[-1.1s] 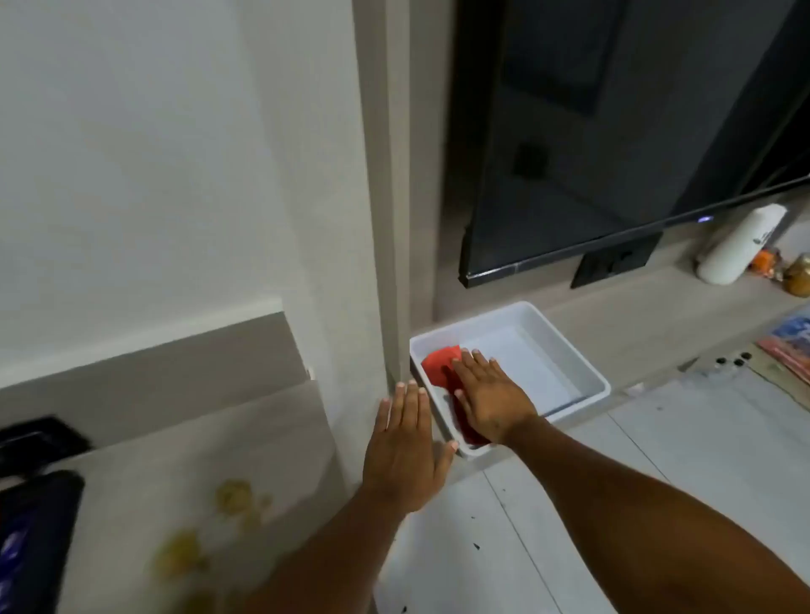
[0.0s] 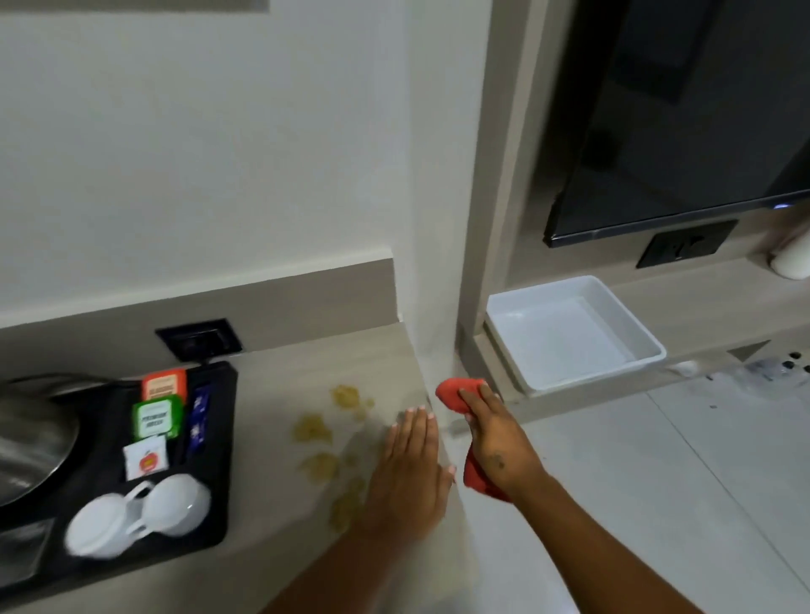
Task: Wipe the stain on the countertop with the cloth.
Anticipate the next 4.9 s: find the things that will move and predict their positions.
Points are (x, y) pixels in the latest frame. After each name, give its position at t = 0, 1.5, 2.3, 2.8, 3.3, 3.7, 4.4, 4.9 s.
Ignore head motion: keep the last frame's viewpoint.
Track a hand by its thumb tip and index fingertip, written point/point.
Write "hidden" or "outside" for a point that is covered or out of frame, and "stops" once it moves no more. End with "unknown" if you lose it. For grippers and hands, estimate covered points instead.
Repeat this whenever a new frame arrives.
red cloth: (473, 433) (381, 437) (366, 375) (340, 372) (331, 389) (313, 420) (358, 433) (373, 476)
left hand: (449, 468)/(430, 422) (298, 581)/(271, 516) (298, 585)/(272, 518) (298, 586)/(271, 517) (300, 587)/(271, 517) (297, 583)/(270, 517) (297, 586)/(270, 518) (297, 581)/(260, 518)
right hand: (467, 420)/(464, 383) (365, 444)/(366, 411) (343, 377)/(346, 354) (326, 373)/(320, 360) (321, 391)/(312, 381) (302, 432)/(290, 423) (346, 443)/(332, 429) (361, 491)/(344, 472)

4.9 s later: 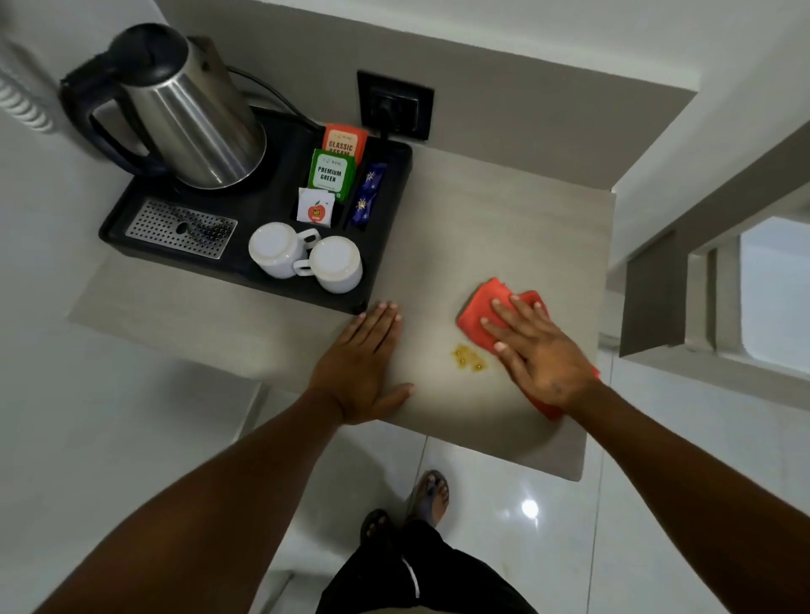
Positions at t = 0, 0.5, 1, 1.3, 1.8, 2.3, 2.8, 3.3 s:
red cloth: (516, 339) (460, 353) (474, 339) (493, 393) (448, 352) (520, 288) (584, 289) (506, 347)
left hand: (412, 382)/(397, 315) (411, 384)/(394, 317) (383, 392)/(382, 325) (380, 393)/(381, 327) (380, 393)/(381, 326) (399, 390)/(389, 326) (431, 383)/(425, 314) (418, 399)/(412, 333)
right hand: (499, 346)/(486, 319) (438, 358)/(431, 326) (445, 328)/(456, 303) (470, 385)/(482, 352) (420, 341)/(445, 310) (495, 269)/(515, 255) (554, 271)/(578, 255) (486, 344)/(490, 317)

